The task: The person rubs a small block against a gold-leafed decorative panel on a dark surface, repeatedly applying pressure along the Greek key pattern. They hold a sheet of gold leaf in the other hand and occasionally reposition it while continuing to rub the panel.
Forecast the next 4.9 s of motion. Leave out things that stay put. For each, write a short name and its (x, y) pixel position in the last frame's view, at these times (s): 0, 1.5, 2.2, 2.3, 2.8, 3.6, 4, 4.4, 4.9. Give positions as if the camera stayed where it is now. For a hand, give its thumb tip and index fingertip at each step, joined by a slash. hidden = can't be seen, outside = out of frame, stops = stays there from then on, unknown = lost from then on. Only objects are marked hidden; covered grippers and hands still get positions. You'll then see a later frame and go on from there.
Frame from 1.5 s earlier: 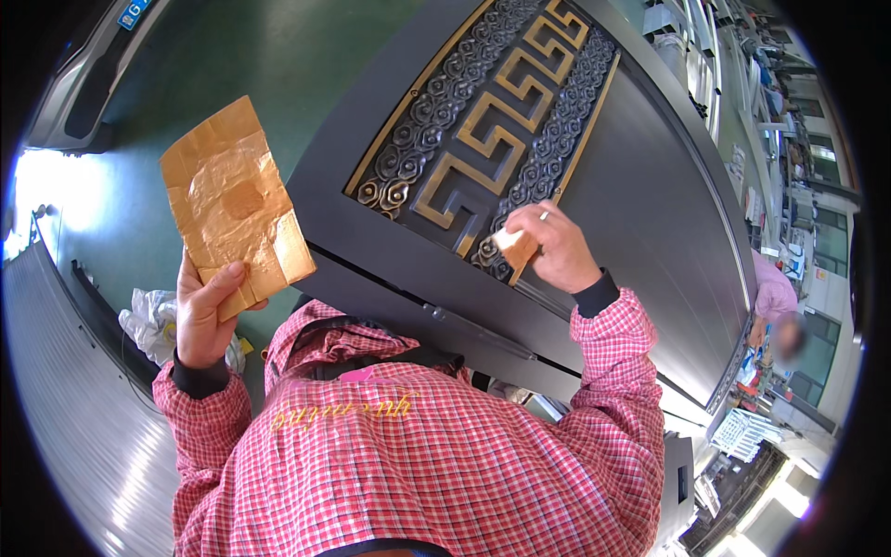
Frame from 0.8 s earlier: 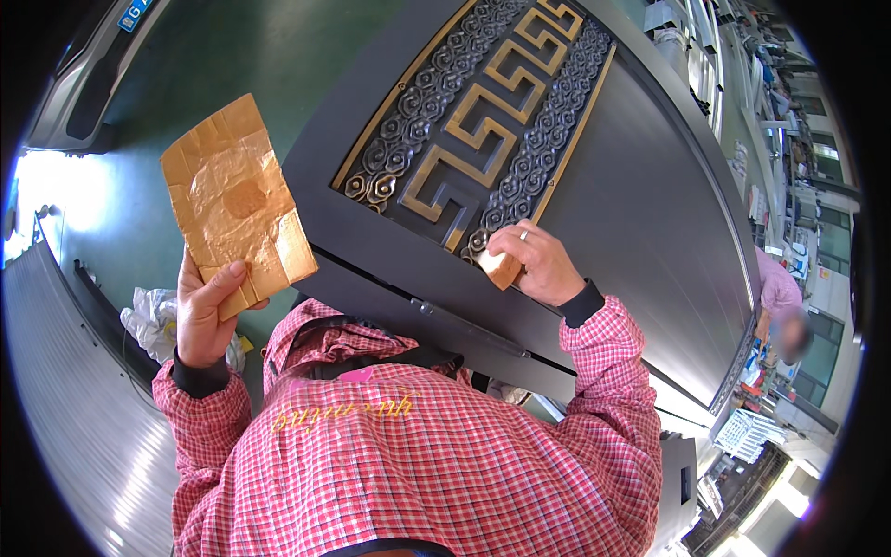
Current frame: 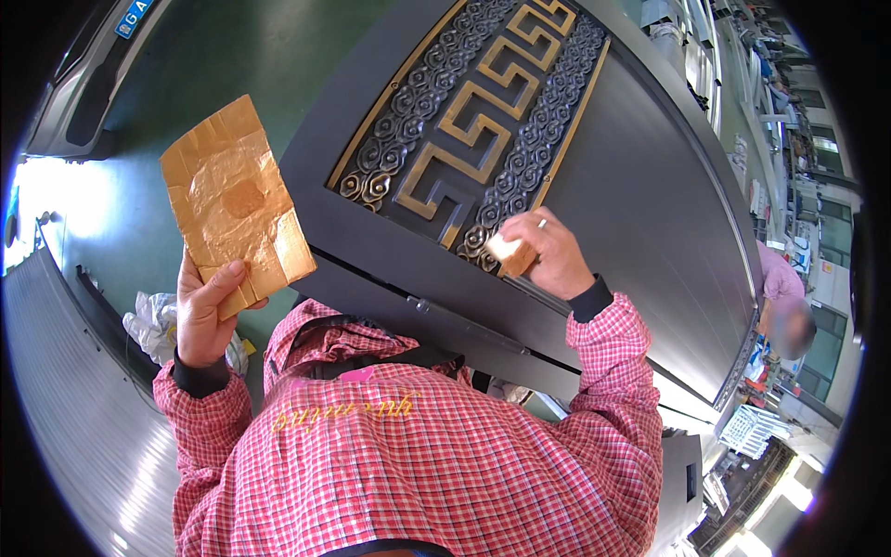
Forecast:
gold-coated cardboard sheet: (237, 205) (256, 197) (287, 210) (291, 213) (299, 218) (331, 212) (412, 199) (414, 194) (354, 182)
small gold-stained white sponge block: (511, 252) (544, 217) (526, 254) (524, 259) (521, 267) (545, 232) (499, 209) (534, 175) (586, 171)
left hand: (235, 257)/(224, 222) (251, 256)/(240, 214) (276, 266)/(266, 222) (280, 268)/(270, 223) (291, 272)/(278, 225) (324, 271)/(311, 213) (399, 250)/(393, 191) (399, 242)/(389, 186) (345, 229)/(334, 186)
right hand: (520, 254)/(512, 238) (543, 229)/(554, 210) (534, 257)/(537, 242) (534, 261)/(539, 247) (522, 274)/(528, 258) (541, 247)/(560, 225) (504, 228)/(512, 192) (537, 191)/(547, 161) (581, 182)/(593, 167)

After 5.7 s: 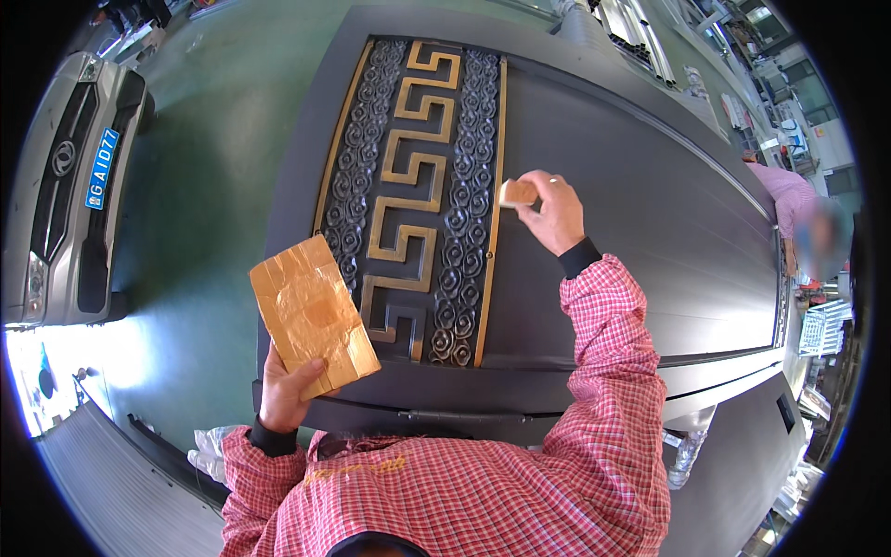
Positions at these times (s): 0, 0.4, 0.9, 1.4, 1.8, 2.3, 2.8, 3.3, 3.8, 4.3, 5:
gold-coated cardboard sheet: (313, 316) (311, 310) (312, 306) (313, 304) (313, 301) (312, 301) (313, 300) (311, 300) (312, 300) (311, 299) (310, 282)
small gold-stained white sponge block: (518, 194) (518, 176) (515, 159) (513, 146) (516, 136) (518, 108) (513, 103) (520, 82) (520, 75) (519, 67) (534, 39)
left hand: (318, 360)/(303, 325) (316, 355)/(300, 318) (315, 351)/(300, 314) (317, 348)/(300, 310) (318, 346)/(302, 310) (318, 345)/(302, 308) (319, 345)/(302, 308) (318, 345)/(301, 308) (318, 345)/(299, 307) (318, 341)/(297, 306) (318, 325)/(299, 288)
right hand: (517, 208)/(519, 186) (517, 191)/(522, 170) (521, 165)/(524, 147) (518, 154)/(521, 133) (519, 142)/(522, 124) (515, 125)/(517, 106) (518, 107)/(521, 90) (519, 94)/(524, 77) (519, 83)/(526, 67) (523, 72)/(527, 56) (528, 48)/(542, 36)

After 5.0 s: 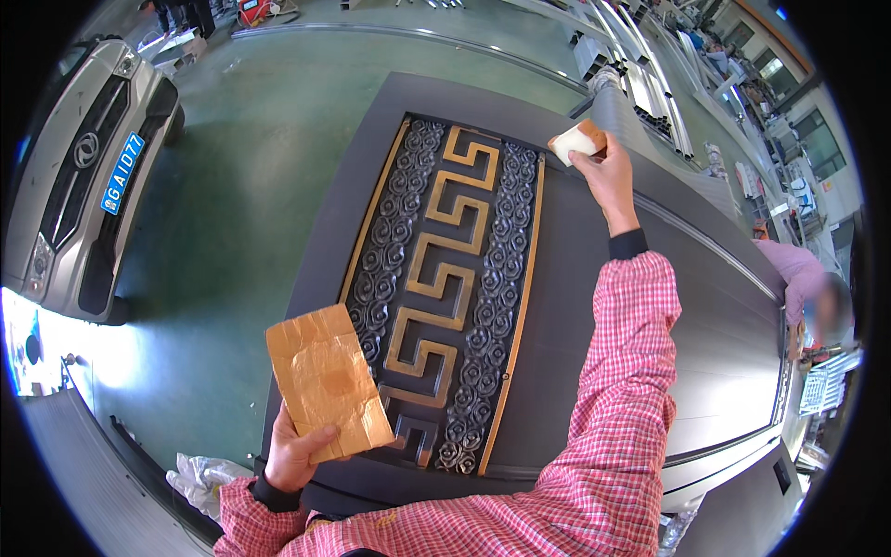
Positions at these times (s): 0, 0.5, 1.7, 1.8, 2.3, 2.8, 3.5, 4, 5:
gold-coated cardboard sheet: (327, 383) (365, 332) (346, 345) (345, 345) (343, 344) (325, 351) (304, 378) (309, 421) (257, 438)
small gold-stained white sponge block: (576, 142) (423, 306) (558, 156) (566, 156) (563, 163) (556, 178) (554, 195) (406, 399) (459, 359)
left hand: (333, 429)/(315, 385) (369, 380)/(351, 331) (351, 392)/(331, 347) (350, 391)/(330, 347) (347, 392)/(329, 347) (331, 399)/(310, 355) (313, 428)/(294, 384) (306, 463)/(297, 410) (259, 477)/(249, 440)
right hand: (570, 153)/(585, 138) (435, 319)/(421, 284) (558, 161)/(570, 144) (562, 161)/(573, 145) (562, 175)/(567, 155) (559, 184)/(564, 165) (546, 206)/(557, 191) (403, 419)/(406, 381) (447, 385)/(462, 346)

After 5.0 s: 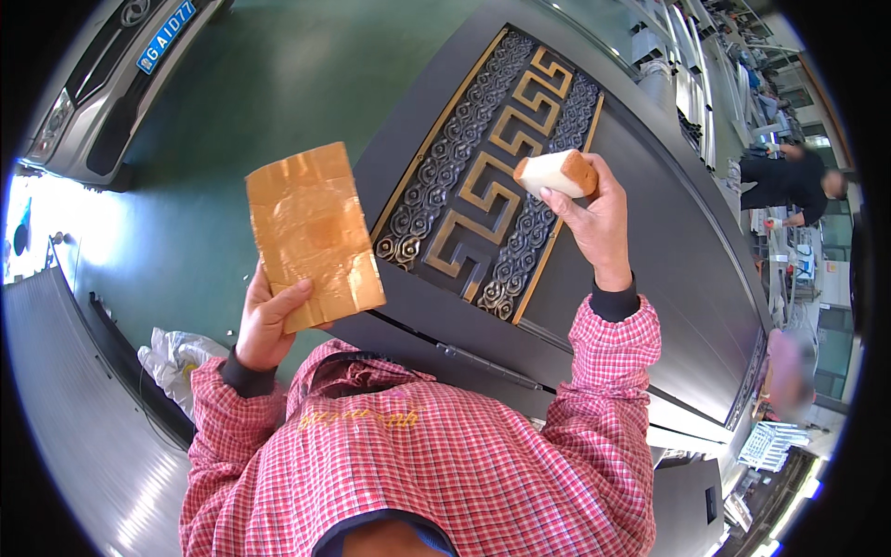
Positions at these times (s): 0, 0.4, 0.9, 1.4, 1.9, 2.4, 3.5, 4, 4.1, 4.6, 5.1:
gold-coated cardboard sheet: (315, 237) (289, 260) (297, 261) (311, 263) (317, 266) (319, 267) (326, 269) (364, 267) (367, 267) (323, 267) (319, 268)
small gold-stained white sponge block: (555, 174) (514, 233) (511, 254) (501, 270) (479, 240) (483, 245) (471, 266) (416, 261) (412, 264) (459, 233) (464, 213)
left hand: (304, 281)/(298, 244) (282, 299)/(275, 273) (291, 302)/(282, 273) (305, 307)/(293, 274) (314, 311)/(299, 275) (314, 313)/(298, 273) (321, 314)/(305, 271) (358, 307)/(341, 263) (360, 306)/(342, 263) (322, 305)/(307, 267) (320, 306)/(304, 266)
right hand: (541, 194)/(558, 167) (509, 246)/(519, 223) (508, 270)/(509, 249) (502, 281)/(501, 258) (484, 250)/(484, 230) (491, 251)/(485, 232) (482, 262)/(477, 242) (428, 275)/(417, 243) (425, 267)/(409, 241) (468, 241)/(461, 219) (472, 224)/(468, 203)

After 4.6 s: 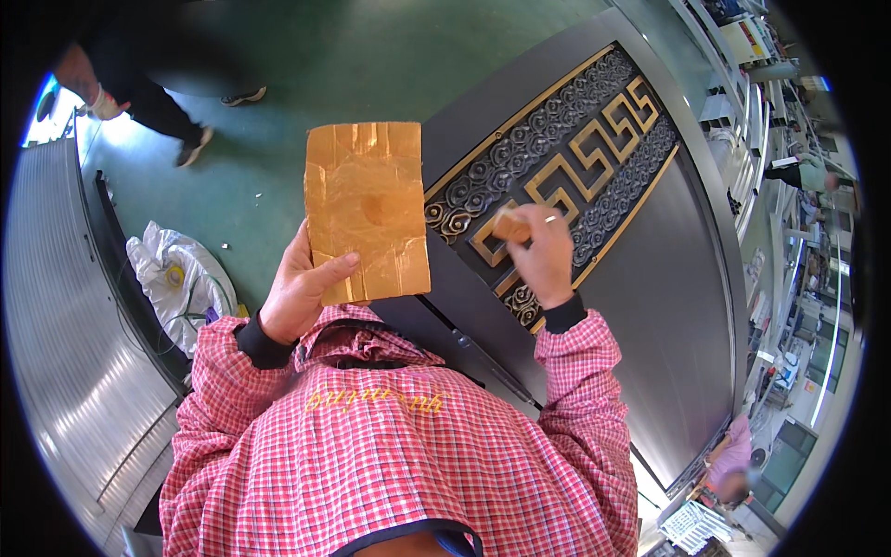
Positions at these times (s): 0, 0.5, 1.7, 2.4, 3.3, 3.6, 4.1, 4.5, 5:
gold-coated cardboard sheet: (366, 213) (362, 213) (361, 216) (367, 219) (412, 234) (436, 243) (410, 232) (403, 228) (388, 205)
small gold-stained white sponge block: (511, 226) (523, 208) (496, 261) (525, 254) (552, 235) (481, 255) (524, 286) (553, 263) (537, 274)
left hand: (353, 254)/(347, 207) (351, 254)/(343, 204) (349, 262)/(341, 209) (355, 263)/(350, 213) (392, 278)/(387, 223) (415, 280)/(410, 225) (394, 278)/(389, 222) (381, 272)/(375, 218) (363, 233)/(367, 196)
right hand: (515, 236)/(519, 213) (525, 221)/(531, 200) (511, 261)/(495, 245) (523, 264)/(523, 244) (538, 250)/(552, 227) (486, 271)/(491, 238) (527, 296)/(532, 276) (553, 274)/(561, 257) (532, 282)/(549, 273)

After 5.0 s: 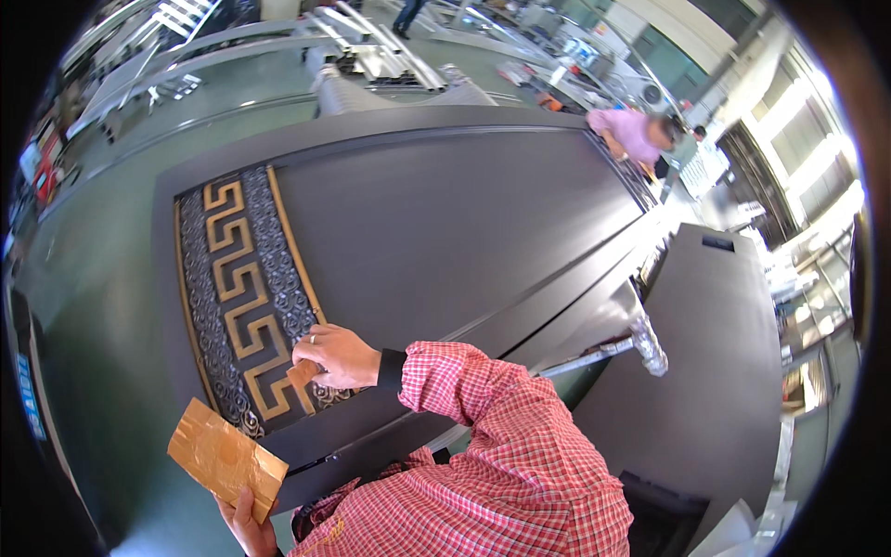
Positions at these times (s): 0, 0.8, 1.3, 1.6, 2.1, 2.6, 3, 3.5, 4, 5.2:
gold-coated cardboard sheet: (227, 460) (231, 482) (230, 482) (228, 482) (226, 483) (227, 480) (227, 481) (229, 480) (228, 477) (228, 464)
small gold-stained white sponge block: (303, 372) (330, 382) (323, 395) (313, 389) (302, 354) (296, 350) (287, 363) (251, 361) (267, 390) (263, 352)
left hand: (238, 486)/(220, 469) (251, 509)/(229, 494) (252, 508)/(229, 495) (250, 508)/(227, 495) (248, 508)/(227, 496) (247, 505)/(225, 493) (249, 507)/(224, 494) (251, 506)/(223, 490) (249, 502)/(221, 486) (247, 487)/(221, 472)
right hand: (312, 376)/(303, 363) (342, 370)/(317, 377) (330, 385)/(310, 394) (322, 375)/(301, 388) (314, 350)/(287, 347) (306, 348)/(284, 346) (293, 353)/(273, 354) (259, 359)/(244, 352) (273, 380)/(254, 378) (270, 344)/(253, 345)

